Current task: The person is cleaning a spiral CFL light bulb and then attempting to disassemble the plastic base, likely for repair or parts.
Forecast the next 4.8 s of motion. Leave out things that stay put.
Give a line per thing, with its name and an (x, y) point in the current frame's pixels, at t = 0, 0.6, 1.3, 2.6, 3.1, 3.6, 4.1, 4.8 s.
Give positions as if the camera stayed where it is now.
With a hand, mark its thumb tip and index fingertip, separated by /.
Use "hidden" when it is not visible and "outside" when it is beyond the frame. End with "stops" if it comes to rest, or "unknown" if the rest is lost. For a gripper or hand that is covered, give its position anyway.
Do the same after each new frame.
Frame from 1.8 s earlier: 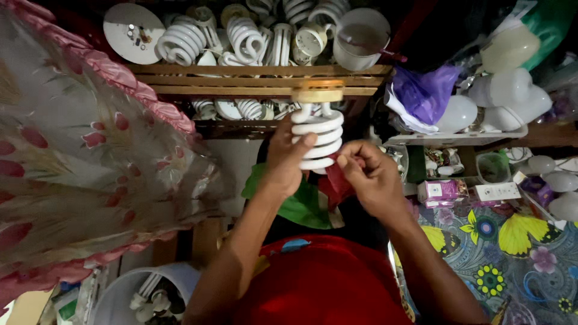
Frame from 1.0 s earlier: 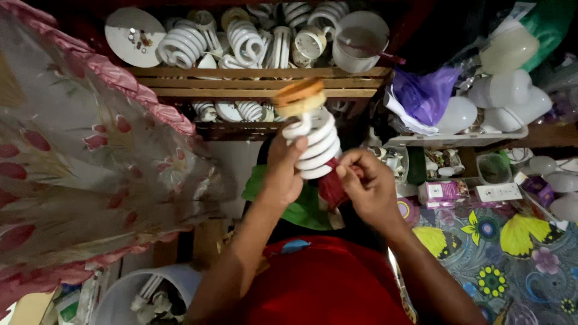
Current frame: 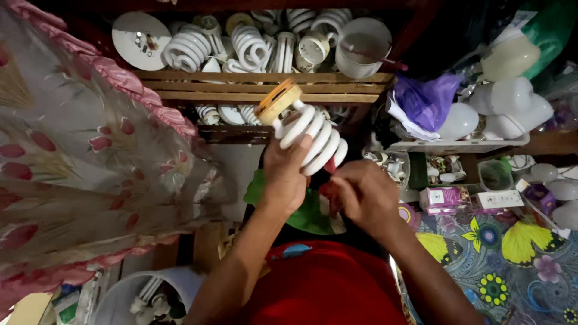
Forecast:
white spiral CFL bulb with orange base: (302, 128) (299, 134) (296, 125) (290, 130) (290, 129) (296, 137) (290, 134) (290, 151)
red cleaning cloth: (331, 192) (332, 189) (321, 194) (320, 187) (321, 184) (322, 178) (324, 177) (322, 185)
left hand: (312, 129)/(302, 114) (301, 116)/(294, 120) (306, 108)/(295, 108) (300, 114)/(287, 114) (308, 108)/(293, 112) (308, 107)/(301, 129) (316, 129)/(288, 122) (302, 141)/(272, 125)
right hand: (331, 177)/(331, 176) (336, 166)/(331, 169) (325, 170)/(323, 168) (326, 168)/(328, 162) (324, 162)/(325, 157) (332, 153)/(331, 149) (329, 139)/(330, 137) (327, 146)/(325, 141)

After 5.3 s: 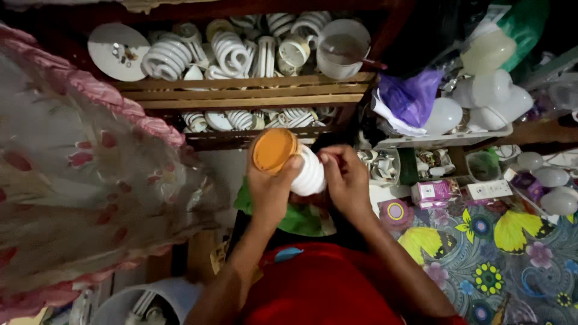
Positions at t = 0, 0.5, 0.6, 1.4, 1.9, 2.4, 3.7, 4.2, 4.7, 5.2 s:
white spiral CFL bulb with orange base: (290, 162) (292, 162) (302, 179) (285, 172) (286, 176) (295, 191) (284, 183) (277, 189) stops
red cleaning cloth: (319, 192) (326, 192) (333, 181) (314, 188) (313, 201) (313, 226) (313, 202) (309, 207) (313, 202) (309, 205)
left hand: (304, 158)/(274, 132) (307, 172)/(282, 136) (311, 179)/(290, 146) (297, 171)/(272, 147) (297, 174)/(282, 152) (300, 184)/(288, 161) (261, 146)/(264, 179) (263, 148)/(262, 180) (268, 162)/(277, 176) (259, 148)/(261, 180)
right hand: (326, 154)/(324, 150) (332, 167)/(329, 162) (327, 164)/(323, 160) (318, 178)/(316, 175) (316, 173)/(316, 168) (322, 171)/(320, 166) (304, 168)/(304, 160) (299, 173)/(300, 167) stops

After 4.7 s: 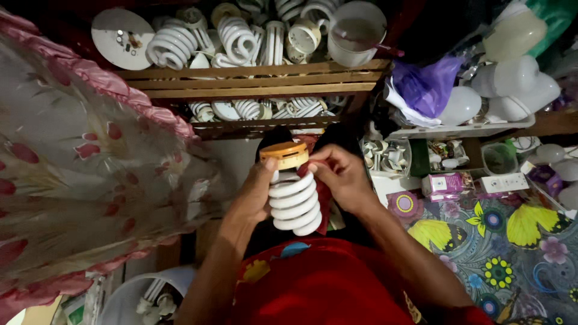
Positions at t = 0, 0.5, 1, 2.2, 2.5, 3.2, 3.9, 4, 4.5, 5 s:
white spiral CFL bulb with orange base: (291, 188) (288, 186) (290, 173) (288, 153) (276, 142) (278, 133) (277, 129) (275, 128) (278, 127) (277, 113)
red cleaning cloth: (322, 199) (317, 201) (319, 205) (318, 201) (319, 179) (315, 174) (318, 174) (317, 172) (320, 174) (310, 169)
left hand: (275, 157)/(284, 171) (266, 142)/(269, 175) (290, 162)/(297, 146) (296, 144)/(270, 121) (298, 140)/(257, 116) (293, 128)/(267, 105) (290, 132)/(264, 101) (290, 131)/(258, 100) (297, 133)/(268, 92) (314, 137)/(273, 102)
right hand: (308, 165)/(306, 159) (312, 168)/(308, 161) (316, 175)/(312, 169) (318, 147)/(317, 138) (309, 162)/(305, 154) (312, 153)/(308, 145) (310, 149)/(313, 140) (309, 143)/(312, 135) (317, 139)/(320, 133) (316, 141)/(318, 139)

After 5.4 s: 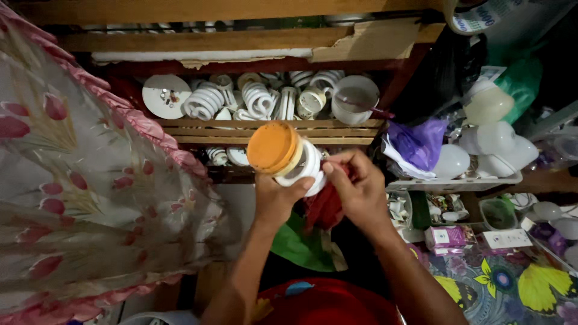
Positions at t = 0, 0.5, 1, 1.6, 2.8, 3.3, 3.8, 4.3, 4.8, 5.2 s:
white spiral CFL bulb with orange base: (288, 160) (290, 157) (298, 151) (304, 143) (293, 143) (290, 146) (283, 148) (282, 152) stops
red cleaning cloth: (324, 204) (326, 198) (330, 198) (323, 198) (329, 202) (317, 198) (312, 191) (316, 199) (313, 195) (316, 199)
left hand: (317, 183)/(285, 148) (318, 181)/(285, 148) (308, 173)/(287, 137) (321, 169)/(288, 138) (313, 151)/(294, 131) (300, 129)/(299, 134) (300, 134)/(294, 140) (289, 136)/(294, 151) (279, 130)/(287, 147) (279, 135)/(289, 143)
right hand: (327, 164)/(328, 160) (335, 165)/(335, 162) (342, 166)/(340, 164) (336, 178)/(336, 176) (340, 177)/(339, 171) (325, 179)/(325, 184) (317, 178)/(317, 183) (320, 178)/(319, 183) (318, 172)/(313, 178) (317, 178)/(312, 182)

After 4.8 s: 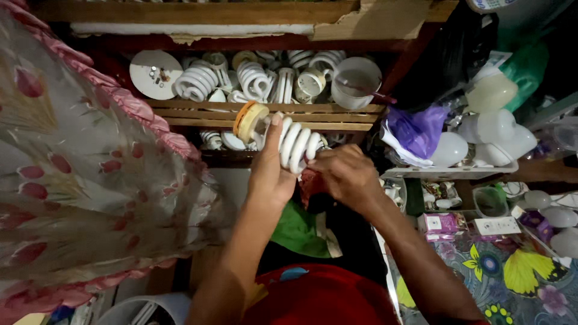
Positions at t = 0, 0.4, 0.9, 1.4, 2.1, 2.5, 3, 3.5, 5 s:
red cleaning cloth: (312, 184) (316, 188) (313, 189) (316, 193) (313, 186) (315, 184) (317, 198) (318, 204) (323, 195)
left hand: (278, 116)/(287, 134) (278, 120)/(288, 128) (277, 123)/(290, 130) (268, 121)/(286, 130) (276, 117)/(291, 126) (268, 128)/(294, 127) (263, 134)/(294, 132) (275, 133)/(296, 134) (283, 129)/(292, 127)
right hand: (319, 160)/(313, 166) (317, 166)/(311, 170) (315, 169)/(317, 178) (303, 183)/(305, 178) (317, 172)/(319, 166) (320, 187)/(319, 182) (327, 192)/(335, 176) (332, 178)/(328, 177) (321, 184)/(327, 169)

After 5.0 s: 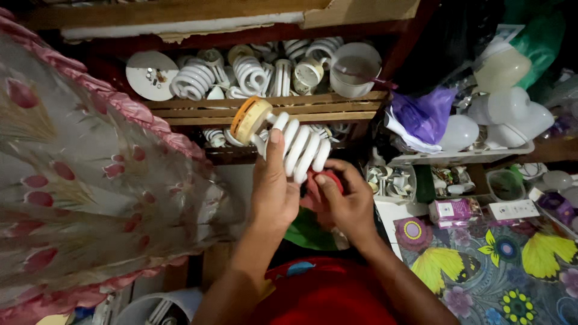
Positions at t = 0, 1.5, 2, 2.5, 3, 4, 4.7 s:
white spiral CFL bulb with orange base: (282, 138) (292, 140) (297, 141) (294, 148) (289, 151) (275, 165) (289, 183)
red cleaning cloth: (322, 189) (330, 195) (342, 188) (348, 190) (342, 188) (314, 189) (324, 202)
left hand: (276, 124)/(287, 121) (291, 125)/(298, 126) (294, 131)/(299, 129) (300, 133)/(295, 133) (305, 137)/(286, 138) (269, 160)/(252, 146) (306, 180)/(271, 157)
right hand: (320, 178)/(326, 162) (332, 178)/(332, 165) (324, 187)/(341, 167) (334, 176)/(343, 171) (330, 174)/(335, 173) (321, 179)/(318, 178) (325, 180)/(319, 181)

